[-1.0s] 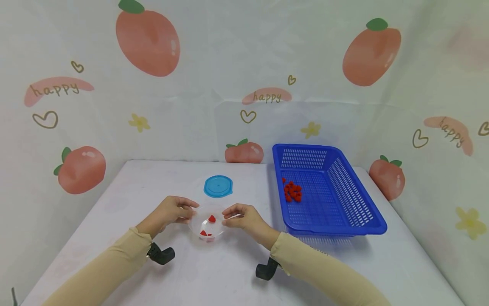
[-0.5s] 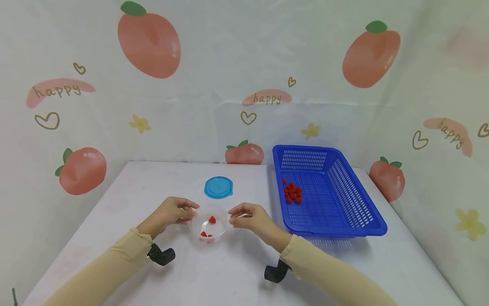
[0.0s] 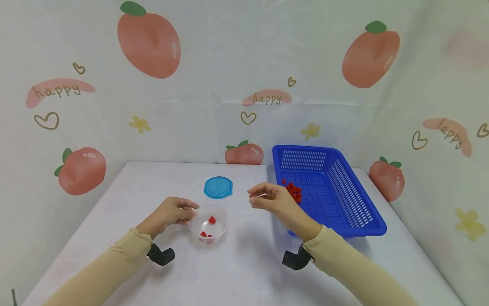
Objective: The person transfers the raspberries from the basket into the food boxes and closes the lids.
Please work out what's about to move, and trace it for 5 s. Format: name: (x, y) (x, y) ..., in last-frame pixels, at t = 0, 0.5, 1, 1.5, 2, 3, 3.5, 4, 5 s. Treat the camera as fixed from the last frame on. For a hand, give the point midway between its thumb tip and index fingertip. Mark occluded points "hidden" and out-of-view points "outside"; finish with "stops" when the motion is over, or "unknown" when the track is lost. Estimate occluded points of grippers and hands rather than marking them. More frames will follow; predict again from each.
red raspberry: hidden hidden hidden hidden hidden (298, 195) (298, 195) (300, 186) (297, 168)
right hand: (246, 198) (278, 168) (295, 165) (302, 179) (299, 191) (297, 197) (298, 197) (300, 188) (296, 168)

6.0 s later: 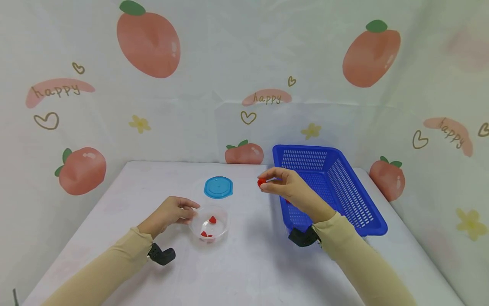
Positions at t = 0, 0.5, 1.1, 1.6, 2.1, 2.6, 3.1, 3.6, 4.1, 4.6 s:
red raspberry: (261, 182) (235, 210) (221, 220) (221, 219) (221, 219) (221, 219) (219, 232) stops
right hand: (258, 184) (230, 211) (216, 223) (215, 222) (215, 222) (216, 223) (216, 222) (216, 222) (218, 221) (234, 210)

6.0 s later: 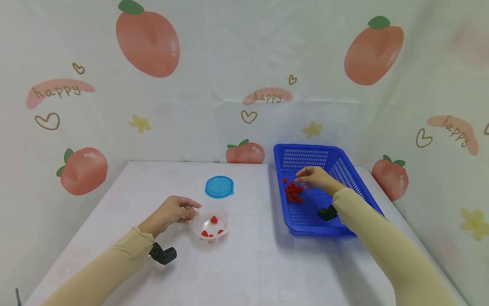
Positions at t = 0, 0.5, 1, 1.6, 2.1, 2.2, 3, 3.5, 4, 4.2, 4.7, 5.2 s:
red raspberry: (300, 200) (300, 200) (299, 200) (299, 200) (299, 191) (299, 187) (289, 163) (265, 171) (237, 194) (230, 203) (220, 217) (220, 216)
right hand: (294, 180) (300, 193) (298, 200) (298, 202) (298, 193) (298, 189) (286, 165) (262, 174) (233, 196) (225, 205) (215, 220) (215, 220)

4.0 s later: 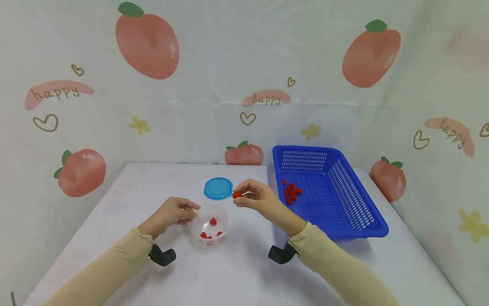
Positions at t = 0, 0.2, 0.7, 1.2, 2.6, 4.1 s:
red raspberry: (237, 196) (229, 204) (220, 218) (219, 217) (218, 218) (221, 228)
right hand: (232, 198) (224, 207) (214, 221) (214, 221) (213, 222) (218, 216)

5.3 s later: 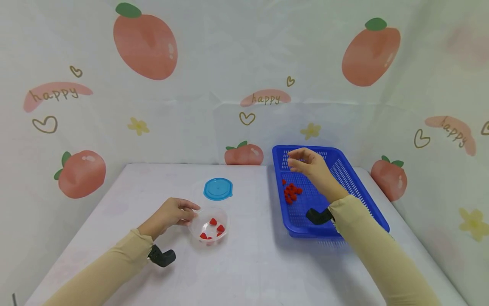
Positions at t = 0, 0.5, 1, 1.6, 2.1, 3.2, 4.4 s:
red raspberry: (293, 197) (293, 197) (293, 197) (293, 197) (293, 196) (294, 185) (275, 165)
right hand: (287, 159) (293, 170) (293, 187) (294, 197) (293, 198) (292, 187) (273, 167)

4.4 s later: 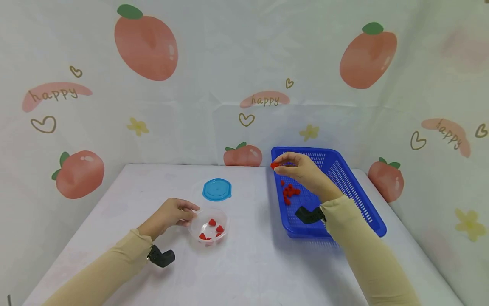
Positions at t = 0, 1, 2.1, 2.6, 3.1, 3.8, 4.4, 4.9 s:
red raspberry: (274, 166) (227, 206) (219, 220) (219, 220) (206, 232) stops
right hand: (272, 168) (225, 209) (216, 224) (216, 223) (216, 223) (219, 220) (245, 194) (278, 169)

